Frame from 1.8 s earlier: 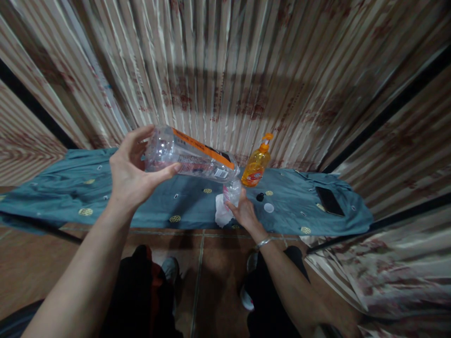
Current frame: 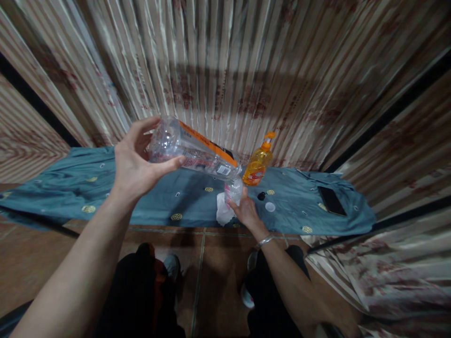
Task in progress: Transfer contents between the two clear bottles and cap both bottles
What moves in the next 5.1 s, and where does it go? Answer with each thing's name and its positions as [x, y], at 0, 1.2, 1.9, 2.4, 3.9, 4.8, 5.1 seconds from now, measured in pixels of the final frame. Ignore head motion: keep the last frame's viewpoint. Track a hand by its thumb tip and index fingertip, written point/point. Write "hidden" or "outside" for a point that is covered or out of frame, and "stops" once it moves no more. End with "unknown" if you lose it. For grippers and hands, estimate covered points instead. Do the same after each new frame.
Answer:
large clear bottle with orange label: [194, 151] [194, 149] [196, 147] [196, 146] [198, 142] [201, 138] [202, 137]
left hand: [188, 166]/[161, 121] [192, 163]/[166, 118] [193, 160]/[169, 115] [194, 158]/[171, 114] [198, 154]/[178, 106] [203, 152]/[185, 102] [205, 153]/[187, 100]

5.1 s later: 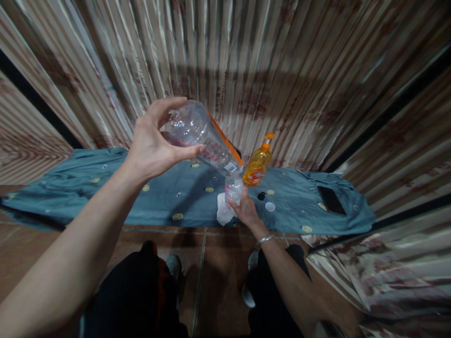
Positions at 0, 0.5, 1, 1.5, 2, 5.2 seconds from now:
left hand: [205, 154]/[187, 103] [207, 152]/[191, 102] [213, 152]/[195, 99] [217, 153]/[197, 98] [217, 153]/[198, 98] unknown

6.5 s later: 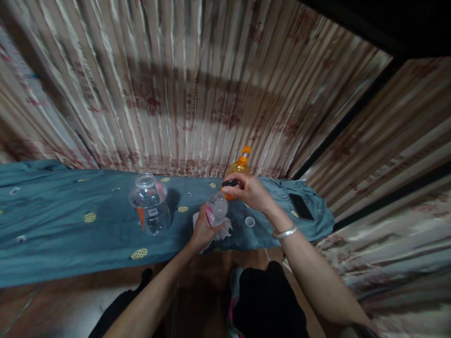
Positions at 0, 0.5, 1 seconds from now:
black bottle cap: [230, 184] [219, 197] [220, 196]
right hand: [223, 189]/[224, 184] [226, 200]/[219, 200] [220, 202]/[217, 195]

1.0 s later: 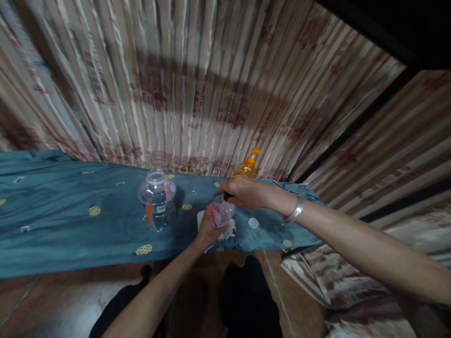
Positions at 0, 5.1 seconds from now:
small clear bottle with pink label: [222, 210] [209, 210]
black bottle cap: [228, 195] [208, 186]
white paper tissue: [224, 231] [209, 247]
left hand: [227, 225]/[218, 205] [213, 218]/[203, 210]
right hand: [227, 201]/[224, 194] [218, 223]/[207, 225]

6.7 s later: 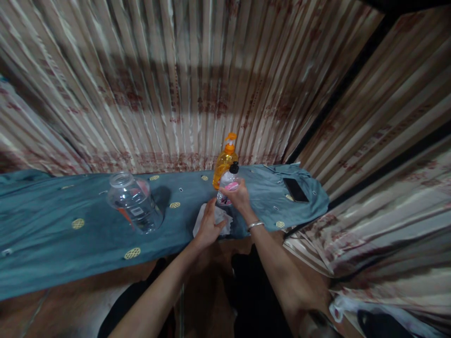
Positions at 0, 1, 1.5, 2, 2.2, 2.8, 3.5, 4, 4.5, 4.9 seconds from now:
large clear bottle with orange label: [137, 204] [137, 204] [137, 204] [137, 202] [139, 200] [152, 210] stops
white bottle cap: hidden hidden [209, 204] [109, 176] [111, 181] [158, 193] [171, 200] [172, 202] [146, 185] [147, 184]
white paper tissue: [217, 220] [218, 221] [199, 233] [199, 233] [199, 233] [199, 233] [199, 233] [199, 233] [207, 226] [199, 214]
left hand: [225, 219]/[218, 199] [215, 223]/[209, 203] [186, 228]/[175, 203] [156, 210]/[110, 190] [156, 208]/[125, 189] [164, 218]/[148, 193] [168, 220]/[155, 196] [169, 220]/[156, 198] [162, 217]/[137, 194] [165, 217]/[142, 196]
right hand: [220, 188]/[234, 180] [237, 209]/[240, 198] [207, 211]/[207, 198] [115, 180]/[122, 166] [124, 186]/[119, 168] [172, 199]/[159, 187] [169, 202]/[186, 195] [173, 206]/[179, 195] [201, 216]/[204, 199] [202, 207]/[197, 206]

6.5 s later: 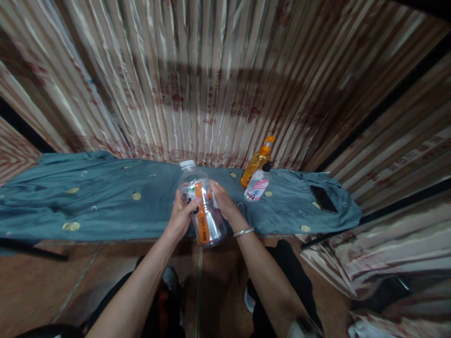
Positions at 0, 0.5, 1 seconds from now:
large clear bottle with orange label: [202, 207] [184, 191] [159, 191]
white bottle cap: [187, 165] [164, 160] [146, 164]
white paper tissue: [213, 210] [211, 219] [220, 179]
left hand: [199, 196]/[191, 187] [195, 194]/[167, 176] [170, 192]/[143, 178]
right hand: [209, 182]/[202, 182] [212, 210]/[212, 202] [217, 183]/[219, 174]

